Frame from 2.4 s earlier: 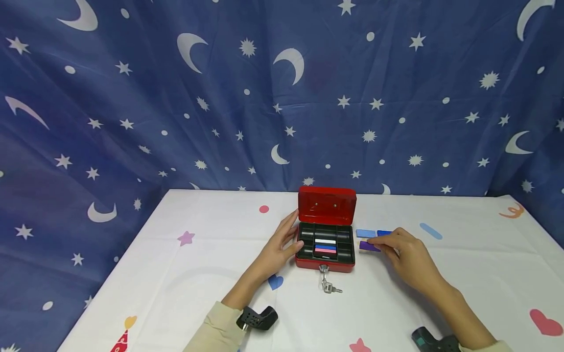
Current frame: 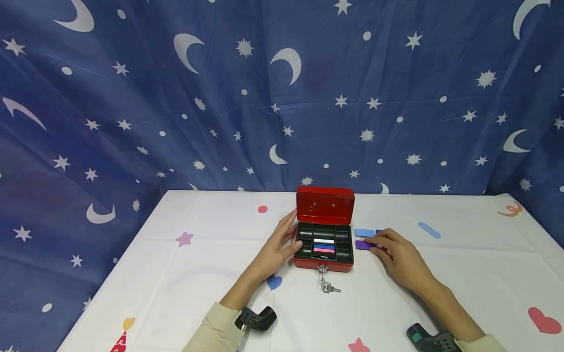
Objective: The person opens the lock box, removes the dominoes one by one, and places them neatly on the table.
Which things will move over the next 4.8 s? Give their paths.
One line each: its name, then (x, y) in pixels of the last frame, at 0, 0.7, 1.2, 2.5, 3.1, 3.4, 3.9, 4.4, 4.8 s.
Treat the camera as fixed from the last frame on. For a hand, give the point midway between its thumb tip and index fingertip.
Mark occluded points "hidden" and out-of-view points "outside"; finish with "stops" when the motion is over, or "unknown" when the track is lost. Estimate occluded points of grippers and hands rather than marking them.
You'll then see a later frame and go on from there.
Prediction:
right hand: (368, 246) (369, 244) (369, 244) (324, 234) (322, 243) (322, 243) (322, 244) (322, 243) (324, 239)

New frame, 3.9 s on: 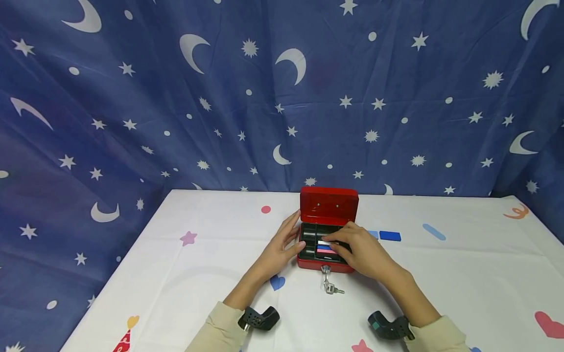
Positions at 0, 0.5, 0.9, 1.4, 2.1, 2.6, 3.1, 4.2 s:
white domino: (326, 242) (325, 241) (326, 240) (338, 236) (360, 238) (378, 243) (389, 247) (393, 249)
right hand: (326, 245) (326, 244) (328, 240) (340, 237) (364, 238) (382, 245) (393, 250) (394, 250)

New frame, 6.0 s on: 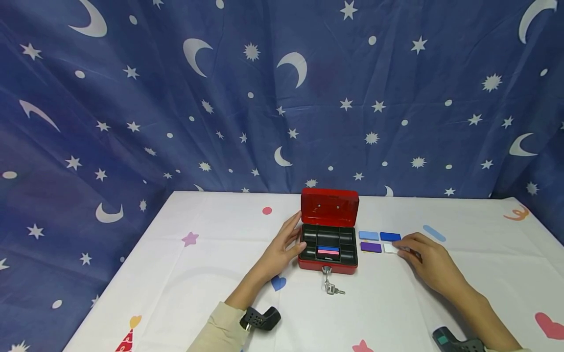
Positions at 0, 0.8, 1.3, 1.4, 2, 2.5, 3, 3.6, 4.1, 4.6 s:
right hand: (395, 249) (396, 249) (395, 247) (394, 245) (372, 239) (351, 242) (335, 246) (331, 253) (328, 255) (325, 255)

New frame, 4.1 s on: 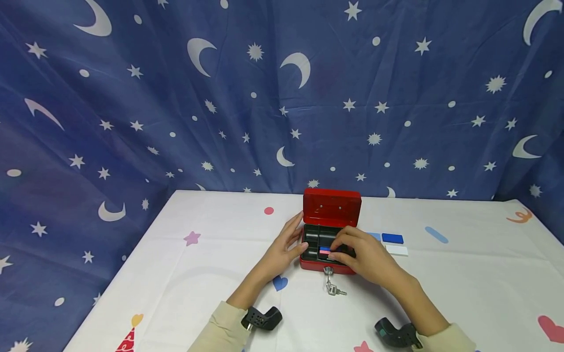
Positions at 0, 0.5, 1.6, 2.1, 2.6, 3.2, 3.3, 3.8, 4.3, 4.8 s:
pink domino: (326, 252) (325, 252) (329, 252) (327, 253) (326, 252) (326, 252) (325, 252) (329, 248) (338, 244) (337, 245)
right hand: (330, 256) (327, 256) (324, 255) (327, 256) (328, 255) (328, 256) (328, 256) (331, 249) (339, 245) (338, 247)

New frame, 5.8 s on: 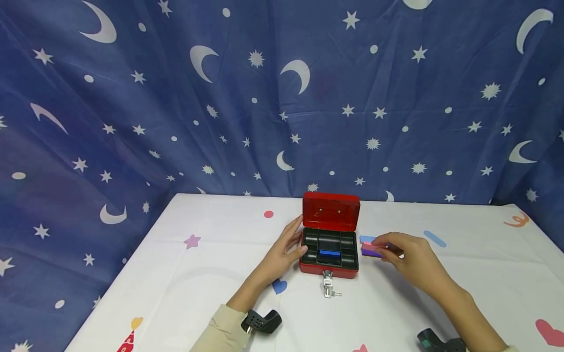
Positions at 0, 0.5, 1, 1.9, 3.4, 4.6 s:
pink domino: (372, 247) (375, 260) stops
right hand: (375, 252) (378, 263) (377, 266) (376, 266) (372, 257) (332, 255)

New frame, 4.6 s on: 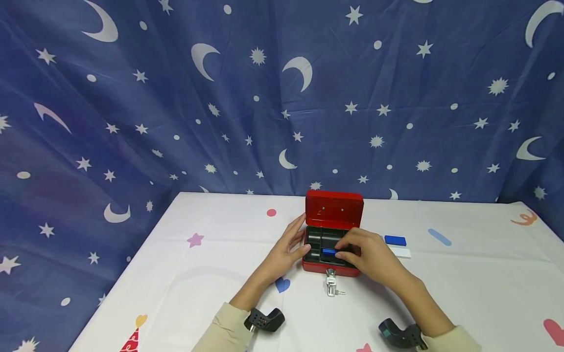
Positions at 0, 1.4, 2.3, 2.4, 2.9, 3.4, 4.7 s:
dark blue domino: (330, 251) (330, 253) (329, 253) (329, 253) (334, 247) (351, 242) (404, 264)
right hand: (335, 254) (334, 257) (334, 255) (334, 255) (339, 249) (358, 245) (411, 265)

